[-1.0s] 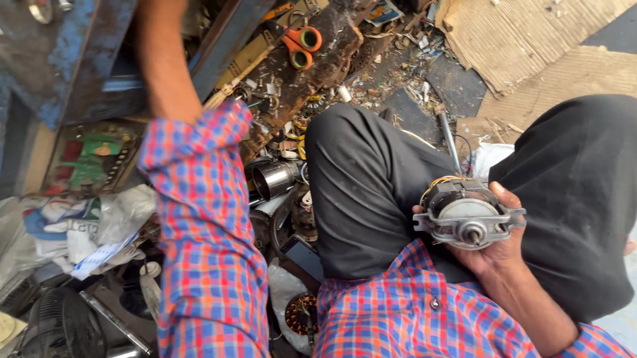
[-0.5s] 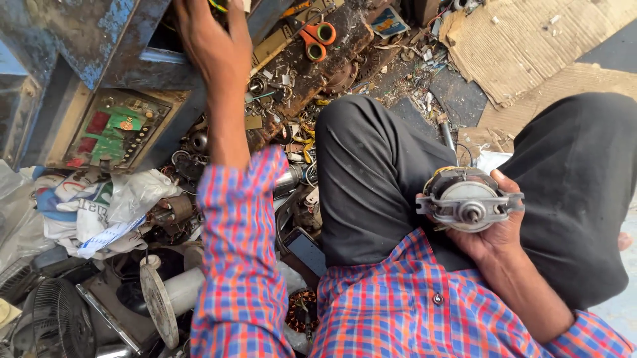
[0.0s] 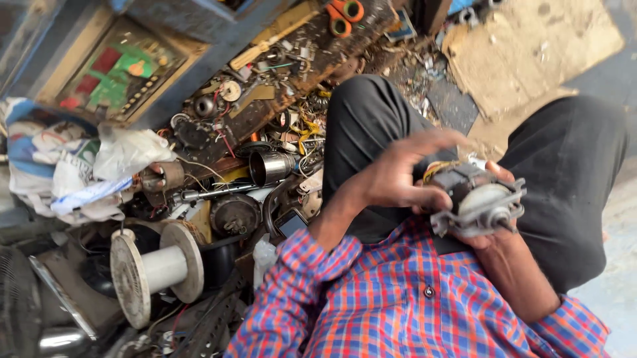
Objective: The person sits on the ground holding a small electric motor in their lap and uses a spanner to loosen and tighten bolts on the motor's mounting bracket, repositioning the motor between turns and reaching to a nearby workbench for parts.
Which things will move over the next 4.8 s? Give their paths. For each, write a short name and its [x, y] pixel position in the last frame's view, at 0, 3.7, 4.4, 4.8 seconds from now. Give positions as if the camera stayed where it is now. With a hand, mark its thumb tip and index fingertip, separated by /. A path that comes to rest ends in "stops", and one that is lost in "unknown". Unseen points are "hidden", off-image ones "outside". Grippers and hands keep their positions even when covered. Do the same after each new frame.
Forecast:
small electric motor: [470, 199] [467, 198] [470, 180] [477, 176]
left hand: [443, 206]/[458, 149] [401, 115]/[401, 103] [449, 232]/[468, 209] [453, 215]/[470, 198]
right hand: [493, 160]/[432, 167] [500, 173]/[444, 171] [491, 156]/[460, 148] [493, 149]/[455, 141]

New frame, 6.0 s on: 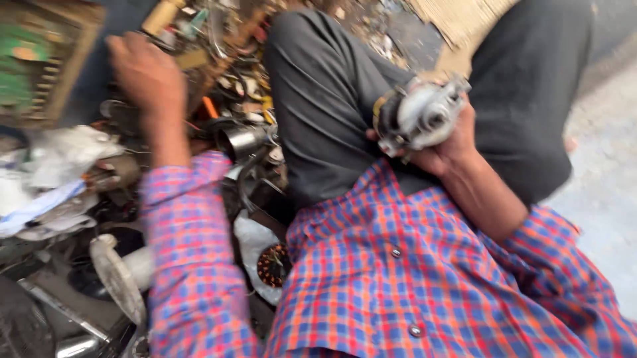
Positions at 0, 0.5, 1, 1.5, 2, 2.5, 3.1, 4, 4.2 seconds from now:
small electric motor: [420, 117] [428, 114] [452, 117] [452, 124] [548, 170] outside outside [547, 96] [479, 112]
small metal spanner: hidden hidden hidden hidden hidden hidden [344, 26] [267, 68] [244, 81]
left hand: [145, 45]/[141, 34] [243, 17]/outside [277, 126]/[280, 123] [294, 111]/[296, 109] [330, 84]/[335, 74] [369, 38]/[374, 13] [364, 48]/[353, 25] [285, 74]/[286, 68] [244, 96]/[242, 85]
right hand: [454, 78]/[403, 101] [454, 69]/[411, 78] [456, 69]/[411, 90] [447, 87]/[413, 87] outside outside/[462, 2] outside/[460, 4] [636, 29]/[541, 7] [566, 60]/[490, 45]

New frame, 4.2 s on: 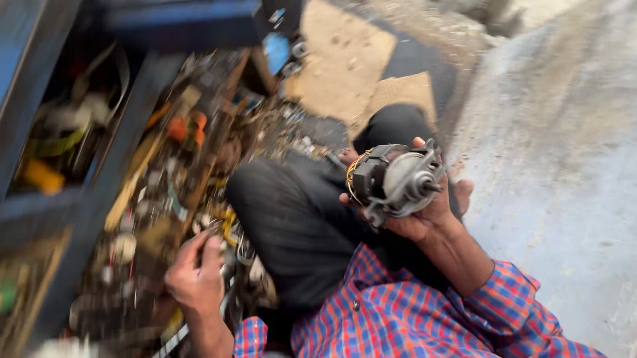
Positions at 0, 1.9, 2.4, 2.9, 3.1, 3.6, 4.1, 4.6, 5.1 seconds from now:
small electric motor: [396, 181] [331, 200] [332, 204] [335, 205] [336, 204] [337, 200] [324, 206] [330, 202] [331, 201]
small metal spanner: [212, 228] hidden hidden hidden hidden hidden [327, 252] hidden hidden
left hand: [217, 240]/[211, 231] [317, 233]/[313, 214] [310, 235]/[304, 217] unknown
right hand: [423, 135]/[379, 144] [345, 176]/[301, 192] stops

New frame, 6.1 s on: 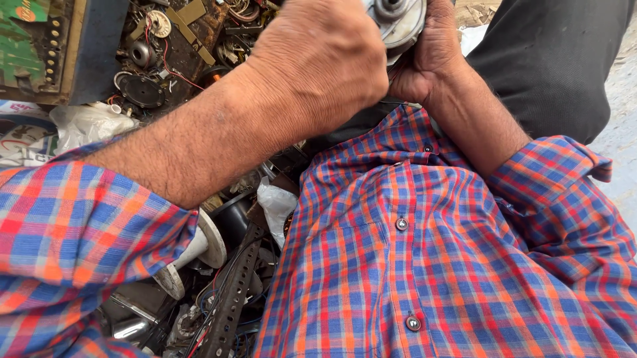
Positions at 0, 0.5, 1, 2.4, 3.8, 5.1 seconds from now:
left hand: [343, 63]/[327, 68] [349, 58]/[335, 38] [357, 59]/[341, 44] [337, 40]/[334, 34] [355, 61]/[332, 47] [350, 55]/[336, 36]

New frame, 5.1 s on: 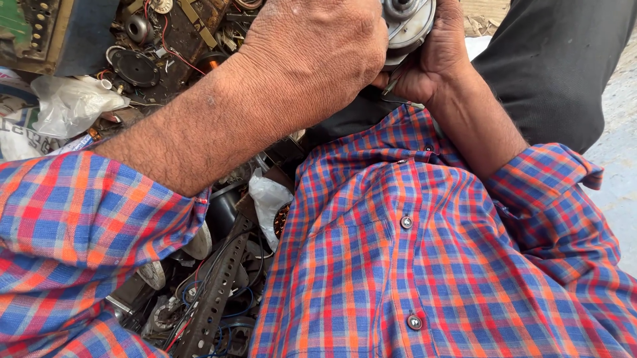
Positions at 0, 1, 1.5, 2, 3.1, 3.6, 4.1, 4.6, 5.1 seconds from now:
left hand: [362, 50]/[349, 30] [341, 43]/[329, 37] [354, 51]/[335, 48] [360, 69]/[342, 41] [346, 45]/[334, 44] [364, 65]/[354, 40] [360, 51]/[354, 12] [350, 43]/[341, 33] [347, 44]/[350, 29]

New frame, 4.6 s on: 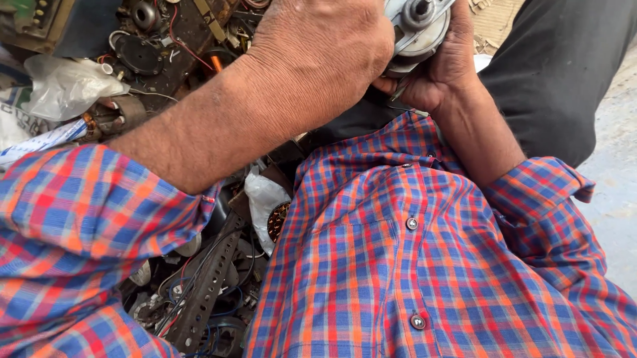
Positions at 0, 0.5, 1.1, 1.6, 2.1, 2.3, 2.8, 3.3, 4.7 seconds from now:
left hand: [364, 46]/[356, 36] [360, 47]/[364, 33] [361, 64]/[348, 56] [355, 47]/[357, 20] [379, 80]/[374, 10] [372, 54]/[361, 34] [358, 40]/[350, 30] [371, 62]/[344, 58] [357, 46]/[350, 41]

